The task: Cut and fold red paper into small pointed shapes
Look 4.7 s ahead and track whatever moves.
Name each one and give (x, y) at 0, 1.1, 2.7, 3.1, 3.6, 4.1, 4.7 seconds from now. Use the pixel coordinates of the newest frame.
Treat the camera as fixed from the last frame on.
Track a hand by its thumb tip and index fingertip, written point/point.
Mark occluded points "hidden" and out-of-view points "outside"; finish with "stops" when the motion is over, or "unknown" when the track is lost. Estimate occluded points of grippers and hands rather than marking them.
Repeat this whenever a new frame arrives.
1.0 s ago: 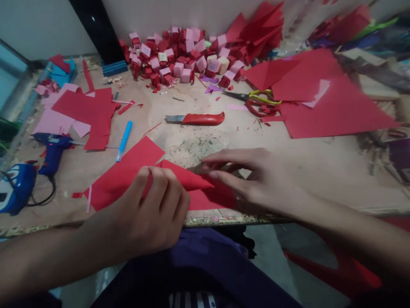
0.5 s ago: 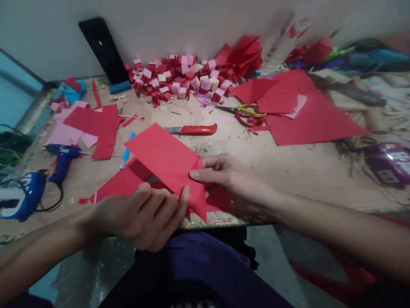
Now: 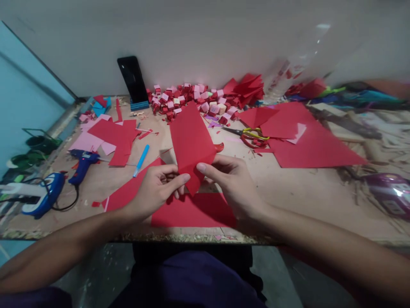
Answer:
red paper piece being folded: (192, 145) (186, 173) (195, 157) (189, 194) (189, 195) (191, 196) (191, 206)
left hand: (190, 175)/(181, 188) (186, 186)/(187, 181) (175, 167)/(178, 166) (180, 168)/(180, 175) (183, 175)/(183, 182) (183, 176)/(180, 186) (183, 181)/(178, 192)
right hand: (196, 163)/(200, 173) (190, 176)/(191, 177) (199, 166)/(194, 165) (200, 171)/(191, 169) (190, 172)/(191, 179) (191, 172)/(197, 186) (190, 180)/(195, 190)

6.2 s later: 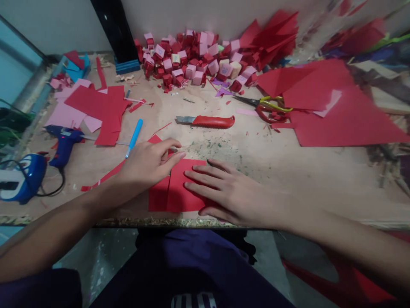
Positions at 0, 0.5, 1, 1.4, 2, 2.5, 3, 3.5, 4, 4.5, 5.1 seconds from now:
red paper piece being folded: (183, 186) (198, 147) (195, 146) (199, 145) (199, 150) (202, 150) (202, 151) (201, 152) (199, 152) (198, 151) (191, 143)
red utility knife: (207, 121) (207, 121) (207, 121) (225, 123) (246, 123) (209, 161) (209, 162) (218, 162) (225, 161) (242, 165) (263, 137)
left hand: (182, 153)/(179, 150) (181, 181)/(177, 189) (184, 194)/(193, 178) (185, 192)/(189, 174) (188, 208)/(194, 177) (189, 207)/(193, 176) (189, 201)/(193, 177) (189, 203)/(194, 177) (187, 208)/(194, 178) (186, 207)/(193, 178) (187, 169)/(201, 159)
right hand: (200, 210)/(183, 184) (205, 144)/(196, 132) (208, 122)/(203, 123) (218, 127)/(211, 123) (240, 126)/(235, 118) (215, 162)/(202, 155) (219, 165)/(204, 155) (230, 169)/(210, 152) (240, 171)/(218, 147) (257, 173)/(235, 155) (268, 145)/(263, 132)

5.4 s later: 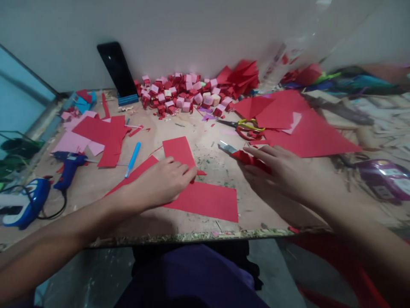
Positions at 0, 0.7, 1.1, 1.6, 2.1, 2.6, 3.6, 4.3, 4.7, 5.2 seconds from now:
red paper piece being folded: (179, 154) (183, 150) (183, 154) (193, 170) (195, 179) (195, 179) (194, 179) (185, 158) (175, 144) (200, 149)
flat rectangular red paper strip: (202, 201) (202, 201) (202, 201) (202, 201) (202, 201) (202, 201) (202, 201) (193, 189) (229, 153) (230, 156)
small pointed red paper offcut: hidden hidden hidden (156, 134) (182, 151) (270, 67) hidden hidden hidden hidden
left hand: (182, 175)/(192, 172) (165, 137)/(160, 143) (164, 141)/(159, 148) (160, 134)/(153, 140) (183, 159)/(177, 162) (184, 163)/(180, 174) (183, 194)/(190, 175) (180, 164)/(180, 153) (173, 149)/(174, 142) (187, 171)/(185, 152)
right hand: (248, 164)/(243, 154) (199, 148)/(201, 152) (197, 151)/(205, 160) (196, 154)/(197, 150) (188, 154)/(195, 162) (266, 53)/(265, 61) (236, 110)/(233, 115) (212, 200)/(205, 201) (244, 173)/(237, 172) (190, 155)/(194, 171)

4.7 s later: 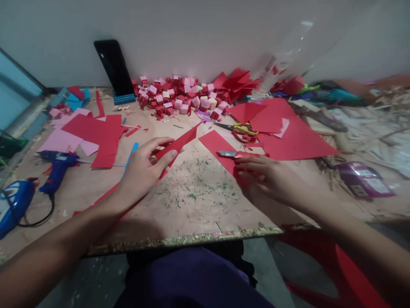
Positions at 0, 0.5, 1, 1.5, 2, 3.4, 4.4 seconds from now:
red paper piece being folded: (177, 145) (203, 150) (193, 145) (183, 147) (185, 147) (184, 147) (181, 143)
left hand: (176, 150)/(175, 143) (189, 172)/(187, 152) (186, 173)/(185, 172) (184, 160)/(180, 164) (186, 162)/(169, 147) (182, 158)/(178, 171) (177, 151)/(174, 165)
right hand: (243, 174)/(235, 173) (193, 156)/(196, 172) (190, 152)/(194, 165) (187, 163)/(181, 159) (188, 156)/(188, 160) (183, 164)/(186, 174) (181, 166)/(186, 176)

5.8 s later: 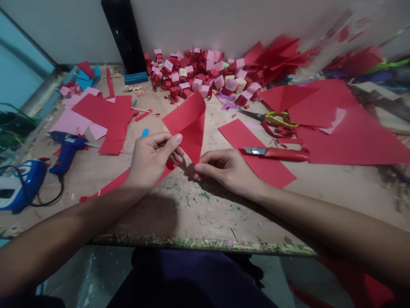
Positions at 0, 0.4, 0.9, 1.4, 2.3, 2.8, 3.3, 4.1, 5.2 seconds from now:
red paper piece being folded: (188, 126) (192, 129) (203, 143) (204, 144) (203, 151) (195, 135) (200, 141) (199, 145) (197, 162)
left hand: (182, 135)/(181, 152) (187, 138)/(184, 154) (196, 149)/(189, 166) (195, 151)/(188, 166) (194, 154)/(185, 168) (189, 146)/(183, 160) (197, 159)/(199, 160) (188, 141)/(183, 145) (192, 149)/(190, 159)
right hand: (190, 166)/(194, 175) (191, 166)/(195, 178) (197, 162)/(199, 173) (204, 151)/(207, 175) (220, 137)/(214, 165) (204, 151)/(204, 148) (205, 151)/(204, 157) (205, 149)/(206, 155) (213, 158)/(198, 150)

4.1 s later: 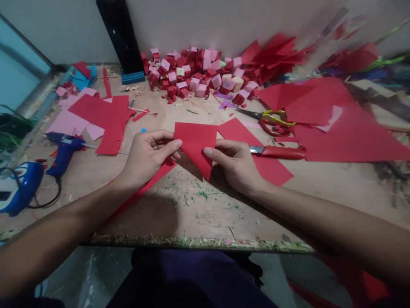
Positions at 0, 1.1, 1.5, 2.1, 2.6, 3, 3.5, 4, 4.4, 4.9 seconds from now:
red paper piece being folded: (196, 145) (195, 161) (195, 166) (197, 165) (197, 169) (199, 174) (196, 170) (197, 172) (198, 174) (200, 166)
left hand: (185, 140)/(180, 145) (189, 148)/(187, 158) (191, 154)/(192, 157) (188, 155)/(186, 166) (192, 158)/(185, 171) (193, 160)/(188, 174) (190, 158)/(182, 172) (192, 160)/(188, 172) (193, 162)/(188, 173) (194, 153)/(188, 165)
right hand: (202, 149)/(203, 154) (211, 157)/(196, 149) (198, 154)/(195, 156) (201, 150)/(198, 158) (199, 153)/(196, 162) (194, 159)/(195, 168) (197, 154)/(199, 166) (195, 157)/(196, 166) (195, 158)/(195, 165) (204, 157)/(202, 164)

